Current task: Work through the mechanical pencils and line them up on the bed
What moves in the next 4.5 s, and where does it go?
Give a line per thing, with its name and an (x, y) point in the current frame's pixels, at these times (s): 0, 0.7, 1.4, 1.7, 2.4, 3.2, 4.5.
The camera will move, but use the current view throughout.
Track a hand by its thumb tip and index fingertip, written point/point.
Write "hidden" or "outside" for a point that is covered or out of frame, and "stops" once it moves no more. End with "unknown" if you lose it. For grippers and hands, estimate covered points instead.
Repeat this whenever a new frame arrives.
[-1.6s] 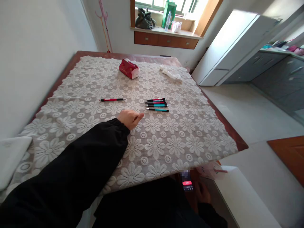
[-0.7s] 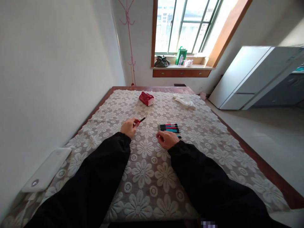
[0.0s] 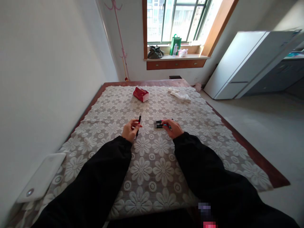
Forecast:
red and black mechanical pencil: (139, 125) (140, 126) (141, 127) (140, 128) (151, 133) (153, 137) (153, 136)
left hand: (141, 125)/(140, 122) (142, 126)/(140, 121) (142, 128)/(140, 122) (142, 128)/(140, 122) (148, 134)/(148, 132) (150, 136)/(150, 138) (149, 138)/(150, 136)
right hand: (163, 126)/(161, 124) (163, 127)/(160, 126) (161, 129)/(159, 128) (162, 128)/(160, 128) (155, 134)/(155, 135) (153, 137)/(156, 138) (153, 136)/(152, 135)

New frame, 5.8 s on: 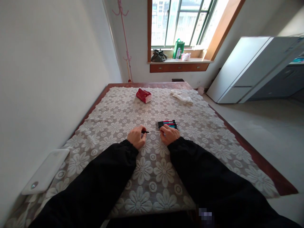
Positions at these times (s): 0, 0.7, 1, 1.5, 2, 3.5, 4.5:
red and black mechanical pencil: (161, 131) (160, 133) (159, 135) (157, 135) (161, 136) (160, 131) (157, 137)
black pencil grip section: (145, 132) (149, 133) (148, 132) (149, 135) (150, 135) (150, 135) (149, 137)
left hand: (145, 134)/(146, 132) (147, 134)/(149, 132) (147, 133)/(148, 133) (148, 137)/(149, 137) (148, 137)/(149, 137) (150, 138)/(151, 138) (153, 139)/(153, 138)
right hand: (162, 132)/(160, 132) (160, 135)/(159, 136) (160, 136)/(159, 137) (158, 137)/(157, 137) (157, 137)/(161, 136) (161, 132)/(159, 132) (154, 140)/(154, 139)

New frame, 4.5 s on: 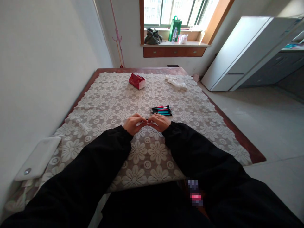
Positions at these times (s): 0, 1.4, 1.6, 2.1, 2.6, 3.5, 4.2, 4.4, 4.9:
black pencil grip section: (143, 122) (144, 120) (144, 120) (144, 120) (144, 119) (144, 118) (141, 118) (140, 117) (143, 118)
thin white pencil inner tube: hidden hidden hidden hidden hidden (153, 115) (154, 115) (156, 113) (160, 113)
left hand: (147, 124)/(147, 122) (138, 122)/(143, 119) (139, 122)/(143, 120) (139, 122)/(144, 121) (140, 120)/(145, 118) (141, 119)/(143, 119) (137, 119)/(142, 118) (138, 119)/(141, 117) (141, 120)/(145, 117)
right hand: (148, 125)/(148, 124) (149, 124)/(148, 124) (148, 124)/(148, 125) (148, 125)/(148, 124) (150, 121)/(150, 122) (159, 114)/(156, 115) (158, 115)/(155, 116) (157, 114)/(156, 114) (154, 115)/(156, 114)

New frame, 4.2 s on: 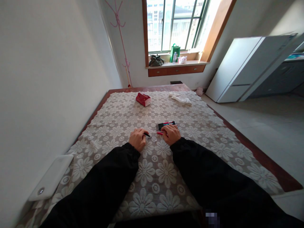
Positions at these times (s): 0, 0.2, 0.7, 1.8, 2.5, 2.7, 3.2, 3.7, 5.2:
right hand: (164, 131)/(161, 132) (164, 131)/(162, 131) (160, 132)/(163, 131) (160, 131)/(157, 132) (160, 132)/(160, 134) (158, 134)/(158, 135) (159, 132)/(157, 132) (158, 134)/(157, 134) (154, 143)/(150, 138)

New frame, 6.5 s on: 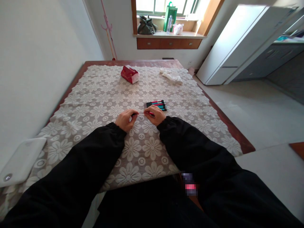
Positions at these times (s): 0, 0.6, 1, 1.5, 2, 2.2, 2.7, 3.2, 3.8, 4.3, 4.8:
right hand: (145, 114)/(144, 114) (144, 114)/(144, 113) (143, 114)/(143, 113) (144, 113)/(144, 112) (144, 117)/(143, 116) (142, 117)/(142, 115) (141, 120)/(141, 116) (143, 117)/(144, 118) (148, 112)/(148, 113) (153, 111)/(154, 113) (152, 112)/(153, 113)

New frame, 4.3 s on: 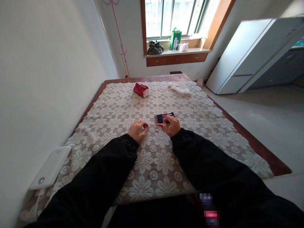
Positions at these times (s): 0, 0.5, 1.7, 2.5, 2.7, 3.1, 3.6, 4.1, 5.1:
left hand: (147, 128)/(148, 128) (145, 127)/(146, 126) (147, 125)/(146, 125) (147, 127)/(149, 126) (147, 128)/(149, 125) (151, 130)/(151, 127) (146, 127)/(150, 127) (150, 128)/(149, 131) (147, 129)/(154, 125)
right hand: (163, 124)/(164, 125) (163, 124)/(164, 125) (158, 123)/(158, 124) (158, 124)/(157, 124) (157, 124)/(157, 125) (154, 128)/(154, 127) (156, 129)/(157, 129) (155, 128)/(155, 128) (155, 128)/(154, 123)

